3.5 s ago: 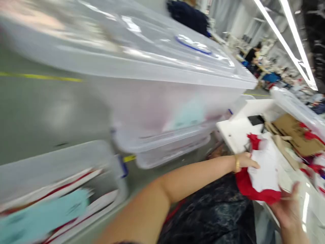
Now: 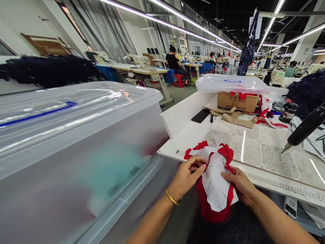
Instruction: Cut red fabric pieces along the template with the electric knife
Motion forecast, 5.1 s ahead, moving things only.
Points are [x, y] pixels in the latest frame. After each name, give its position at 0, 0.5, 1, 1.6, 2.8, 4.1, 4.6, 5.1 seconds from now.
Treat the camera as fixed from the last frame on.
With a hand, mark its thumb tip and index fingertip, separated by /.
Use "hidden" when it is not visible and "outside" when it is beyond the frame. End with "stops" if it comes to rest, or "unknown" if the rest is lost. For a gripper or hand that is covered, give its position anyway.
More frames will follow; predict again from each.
red fabric bundle with white paper template: [214, 180] [211, 160] [226, 174] [236, 182] [233, 182] [230, 146] [236, 147] [233, 144]
left hand: [207, 166]/[204, 165] [222, 177]/[223, 160] [221, 148]/[223, 147] [236, 170]/[238, 161] [231, 163]/[230, 161] [226, 136]/[217, 124] [243, 150]/[239, 140] [275, 166]/[276, 157]
right hand: [219, 173]/[216, 170] [228, 179]/[212, 164] [244, 170]/[241, 168] [245, 156]/[248, 156] [253, 170]/[250, 173] unknown

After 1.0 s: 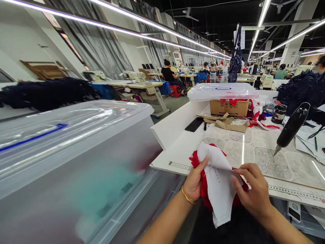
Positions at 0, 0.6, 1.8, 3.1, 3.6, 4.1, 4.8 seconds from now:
red fabric bundle with white paper template: [217, 182] [227, 189] [225, 189] [224, 152] [229, 153] [224, 151] [224, 151]
black marker pen: hidden hidden hidden hidden hidden [309, 182] [253, 168]
left hand: [211, 156]/[215, 154] [226, 177]/[230, 167] [223, 170]/[223, 168] [219, 143]/[209, 132] [235, 156]/[232, 145] [263, 170]/[264, 160] [250, 161]/[248, 173]
right hand: [233, 176]/[232, 174] [233, 162]/[238, 162] [243, 175]/[242, 179] unknown

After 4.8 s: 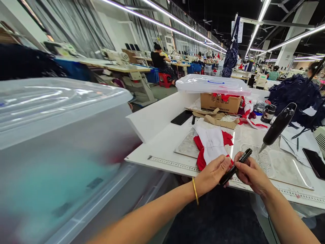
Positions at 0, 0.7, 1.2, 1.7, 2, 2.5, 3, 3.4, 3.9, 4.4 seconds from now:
black marker pen: [236, 167] hidden hidden [228, 137] [220, 130] [219, 133] [222, 131] [221, 132] [225, 136] [226, 146]

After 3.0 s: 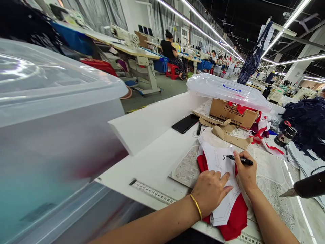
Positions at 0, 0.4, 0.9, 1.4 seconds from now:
black marker pen: [240, 160] [241, 162] [250, 176] [254, 197]
left hand: [230, 187]/[227, 175] [229, 186]/[227, 174] [221, 161]/[225, 165] [242, 179]/[241, 183]
right hand: [235, 150]/[238, 162] [236, 150]/[240, 164] [246, 162]/[247, 180] [247, 182]/[249, 201]

